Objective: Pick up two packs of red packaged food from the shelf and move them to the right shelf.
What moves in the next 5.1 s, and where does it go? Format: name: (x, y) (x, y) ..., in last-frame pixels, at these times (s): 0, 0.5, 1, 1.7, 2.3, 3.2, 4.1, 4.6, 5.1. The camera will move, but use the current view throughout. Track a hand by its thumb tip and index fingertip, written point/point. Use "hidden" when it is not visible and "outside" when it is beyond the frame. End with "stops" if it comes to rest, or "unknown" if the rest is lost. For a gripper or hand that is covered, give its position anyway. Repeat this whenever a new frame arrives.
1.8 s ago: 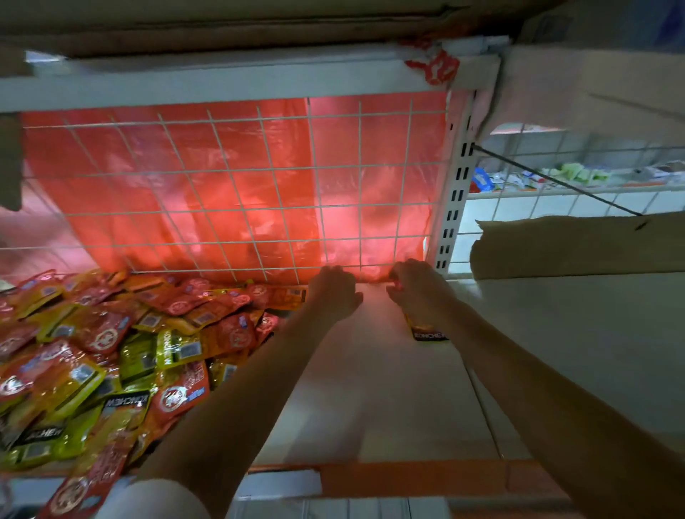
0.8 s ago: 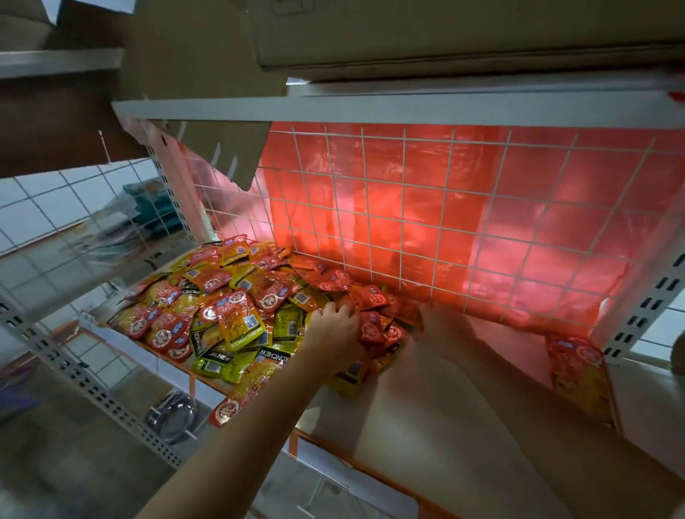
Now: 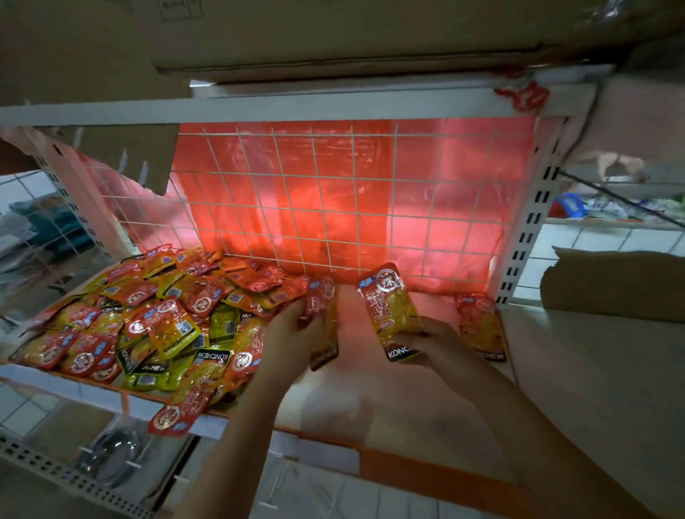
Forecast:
red KONCHEW snack pack: (392, 312) (466, 362) (543, 379) (520, 366) (494, 353) stops
red KONCHEW snack pack: (322, 321) (401, 362) (464, 360) (475, 341) (468, 328) (472, 321) hidden hidden hidden
red KONCHEW snack pack: (246, 351) (246, 351) (246, 351) (246, 351) (246, 351) (246, 351) (247, 347) (247, 344) (248, 327)
red KONCHEW snack pack: (295, 339) (295, 339) (295, 339) (295, 339) (295, 339) (295, 339) (295, 339) (290, 340) (315, 333)
left hand: (325, 306)/(329, 315) (403, 329)/(410, 335) (463, 325)/(462, 326) (479, 315)/(471, 310) (466, 310)/(472, 316) (465, 315)/(462, 307) (290, 315)/(272, 307) (264, 335)/(230, 342) (263, 332)/(245, 315)
right hand: (392, 340)/(385, 328) (478, 364)/(462, 361) (541, 393)/(528, 388) (526, 375)/(519, 383) (498, 362)/(495, 370) (505, 359)/(511, 367) (329, 330)/(337, 318) (274, 342)/(316, 307) (308, 337)/(309, 327)

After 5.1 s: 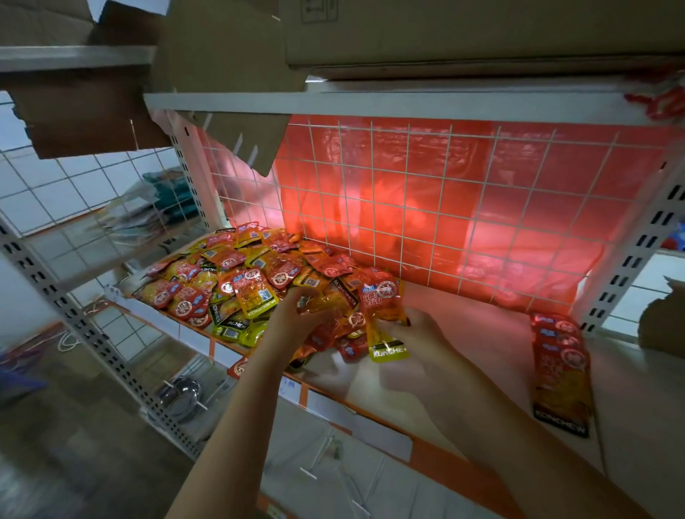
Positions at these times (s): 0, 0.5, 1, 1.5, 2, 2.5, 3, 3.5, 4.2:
red KONCHEW snack pack: (327, 301) (381, 318) (393, 344) (408, 347) (427, 350) (459, 359) (522, 387) (573, 398) (558, 380)
red KONCHEW snack pack: (384, 320) (451, 333) (477, 351) (505, 356) (516, 367) (543, 392) (611, 432) (642, 449) (576, 428)
left hand: (336, 310)/(322, 292) (374, 334)/(372, 322) (383, 322)/(388, 323) (399, 323)/(402, 318) (418, 321)/(420, 320) (447, 318)/(452, 321) (519, 347)/(520, 351) (573, 367)/(574, 369) (544, 359)/(537, 359)
right hand: (375, 323)/(377, 315) (446, 358)/(443, 329) (450, 354)/(454, 340) (493, 339)/(460, 349) (489, 378)/(486, 355) (522, 413)/(525, 391) (595, 454)/(604, 465) (633, 462)/(622, 462) (578, 452)/(599, 471)

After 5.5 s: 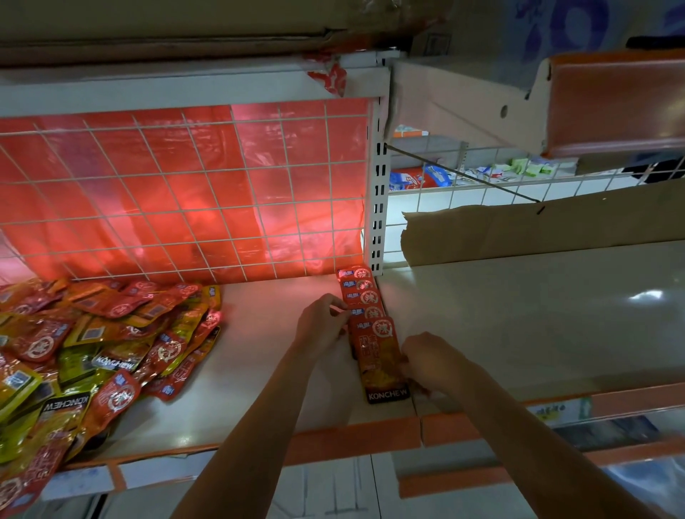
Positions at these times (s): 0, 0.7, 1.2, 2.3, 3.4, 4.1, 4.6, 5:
red KONCHEW snack pack: (380, 360) (386, 380) stops
red KONCHEW snack pack: (43, 452) (43, 452) (43, 435) (203, 340) (245, 323) (240, 296) (247, 306) (273, 306)
red KONCHEW snack pack: hidden hidden (207, 326) (277, 318) (322, 310) (317, 314) (304, 319) (320, 326)
left hand: (352, 309)/(345, 308) (192, 344)/(173, 337) (65, 433)/(14, 441) (212, 347)/(208, 331) (253, 329)/(246, 310) (231, 302)/(227, 302) (233, 275)/(237, 293) (262, 275)/(261, 288)
right hand: (398, 364)/(407, 371) (247, 332)/(253, 311) (204, 324)/(226, 313) (285, 283)/(282, 288) (321, 283)/(299, 295) (315, 329)/(306, 315) (310, 337)/(308, 336) (322, 341)/(320, 339)

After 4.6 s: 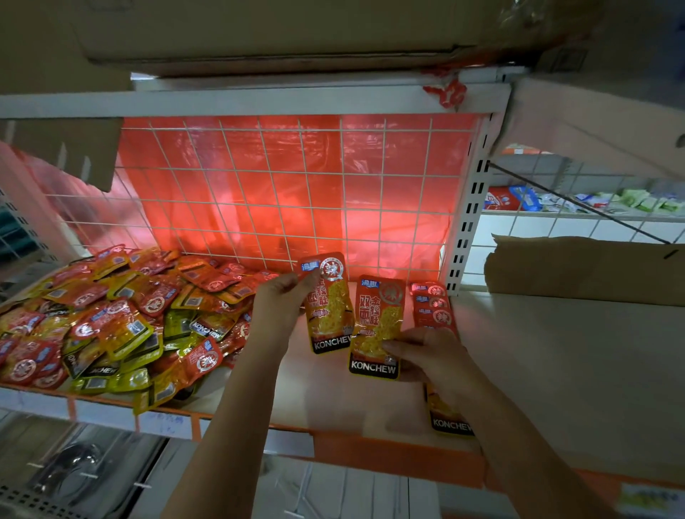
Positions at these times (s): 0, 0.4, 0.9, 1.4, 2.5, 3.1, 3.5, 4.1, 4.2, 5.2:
red KONCHEW snack pack: (326, 303) (347, 307) (375, 302) (387, 291) (387, 295) (390, 287) (392, 287) hidden hidden hidden
red KONCHEW snack pack: (378, 326) (391, 336) (396, 345) (384, 337) (397, 315) (394, 323) (393, 323) (395, 312) stops
left hand: (318, 272)/(319, 289) (342, 276)/(339, 288) (379, 284)/(373, 284) (380, 289)/(377, 294) (380, 287)/(377, 290) (380, 295)/(375, 291) (380, 288)/(375, 292) (271, 287)/(260, 279) (240, 285)/(228, 279) (205, 263)/(211, 256)
right hand: (381, 345)/(380, 344) (391, 351)/(388, 349) (400, 349)/(399, 351) (395, 325)/(390, 330) (406, 300)/(412, 296) (407, 308)/(419, 298) (413, 301)/(415, 303) (313, 294)/(316, 278) (297, 292)/(294, 282) (254, 263)/(252, 256)

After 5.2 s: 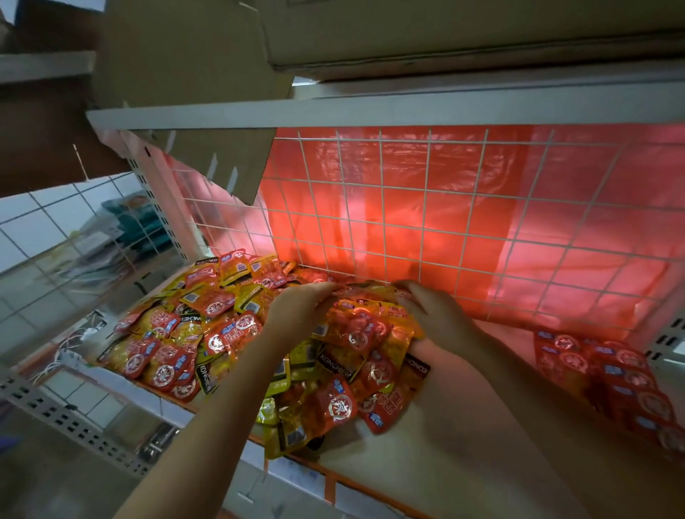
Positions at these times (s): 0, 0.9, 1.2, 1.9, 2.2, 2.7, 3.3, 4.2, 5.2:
red KONCHEW snack pack: (337, 294) outside outside outside outside outside outside outside (562, 384)
red KONCHEW snack pack: (383, 293) (552, 505) (609, 513) outside outside outside outside outside (588, 459)
left hand: (339, 290)/(341, 279) outside outside/(477, 516) outside outside/(436, 512) (404, 500)/(413, 508) (420, 501)/(427, 510) (494, 485)/(503, 512) (555, 362)/(556, 360)
right hand: (394, 296)/(388, 285) outside outside outside outside/(533, 512) outside outside outside (608, 493)/(619, 516)

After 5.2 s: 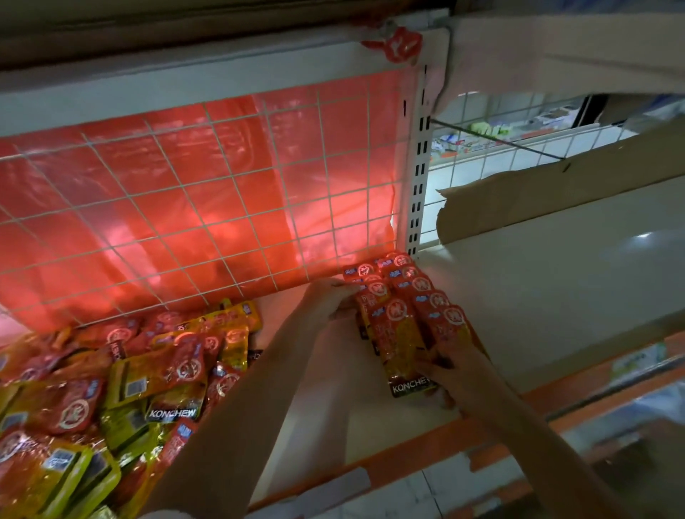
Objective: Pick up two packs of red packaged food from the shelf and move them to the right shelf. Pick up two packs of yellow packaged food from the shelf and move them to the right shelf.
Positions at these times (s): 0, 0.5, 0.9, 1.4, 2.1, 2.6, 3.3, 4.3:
red KONCHEW snack pack: (400, 346) (388, 334) (386, 331) (384, 331) (383, 332) (379, 321) stops
left hand: (361, 289)/(359, 287) (358, 295)/(355, 292) (356, 295)/(353, 292) (355, 294)/(352, 292) (355, 294)/(350, 291) (243, 321)/(225, 293) (151, 398)/(135, 355) (167, 377)/(181, 394)
right hand: (415, 361)/(424, 371) (405, 348)/(411, 354) (401, 343)/(411, 352) (401, 342)/(413, 341) (404, 339)/(412, 335) (289, 319)/(292, 290) (216, 364)/(232, 346) (257, 306)/(243, 293)

